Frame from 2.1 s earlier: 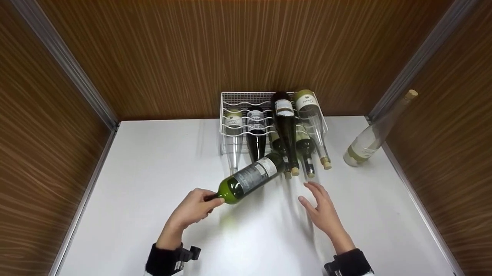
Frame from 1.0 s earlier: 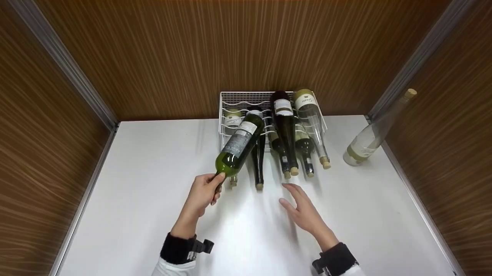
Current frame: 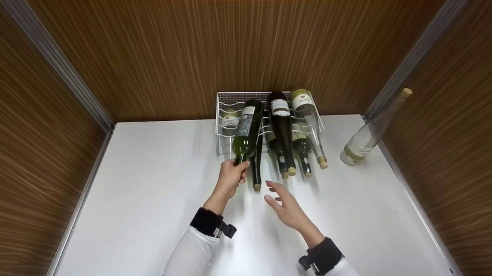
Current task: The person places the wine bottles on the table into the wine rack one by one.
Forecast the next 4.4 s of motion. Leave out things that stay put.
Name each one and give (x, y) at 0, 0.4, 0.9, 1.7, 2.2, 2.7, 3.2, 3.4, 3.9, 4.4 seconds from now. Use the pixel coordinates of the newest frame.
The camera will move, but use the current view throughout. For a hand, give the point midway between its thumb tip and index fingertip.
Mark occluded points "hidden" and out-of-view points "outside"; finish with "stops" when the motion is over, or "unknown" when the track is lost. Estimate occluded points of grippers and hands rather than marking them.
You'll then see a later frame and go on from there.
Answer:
green wine bottle with gray and cream label: (246, 136) (250, 133) (253, 131) (255, 125) stops
left hand: (252, 163) (258, 158) (262, 154) (265, 143) stops

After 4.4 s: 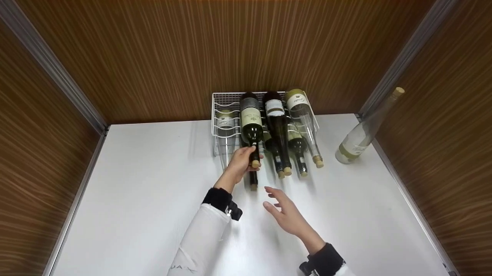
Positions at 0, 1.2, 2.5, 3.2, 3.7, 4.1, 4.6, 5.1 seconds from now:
clear wine bottle with white and olive label: (364, 133) (364, 133) (364, 133) (364, 133) (362, 134) (360, 138) (358, 145) (350, 158)
right hand: (268, 193) (310, 180) (371, 141) (378, 122) (373, 124) (370, 125) (362, 131) (352, 145)

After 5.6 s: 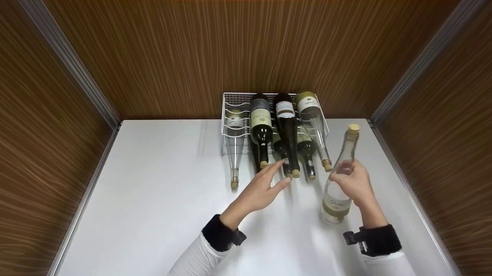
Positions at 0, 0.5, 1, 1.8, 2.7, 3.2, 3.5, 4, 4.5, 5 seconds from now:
clear wine bottle with white and olive label: (341, 183) (308, 196) (288, 200) (275, 206) (272, 213) (267, 210) (260, 208) (258, 199) (256, 179) (238, 142)
left hand: (290, 167) (277, 155) (266, 154) (251, 184) (247, 208) (238, 209) (230, 207) (224, 199) (223, 188) (216, 168)
right hand: (339, 171) (301, 186) (280, 191) (267, 203) (259, 209) (251, 206) (240, 205) (236, 199) (238, 193) (238, 193)

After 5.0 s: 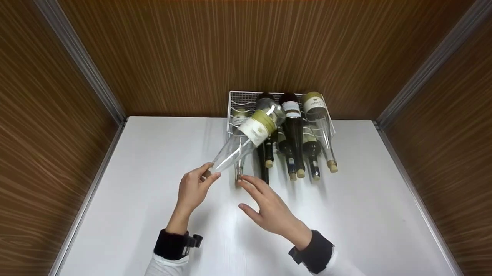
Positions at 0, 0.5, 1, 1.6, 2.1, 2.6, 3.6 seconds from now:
clear wine bottle with white and olive label: (244, 140) (230, 130) (237, 127) (240, 124) stops
left hand: (221, 166) (218, 161) (228, 158) (234, 148) (239, 145) (243, 146) (243, 143)

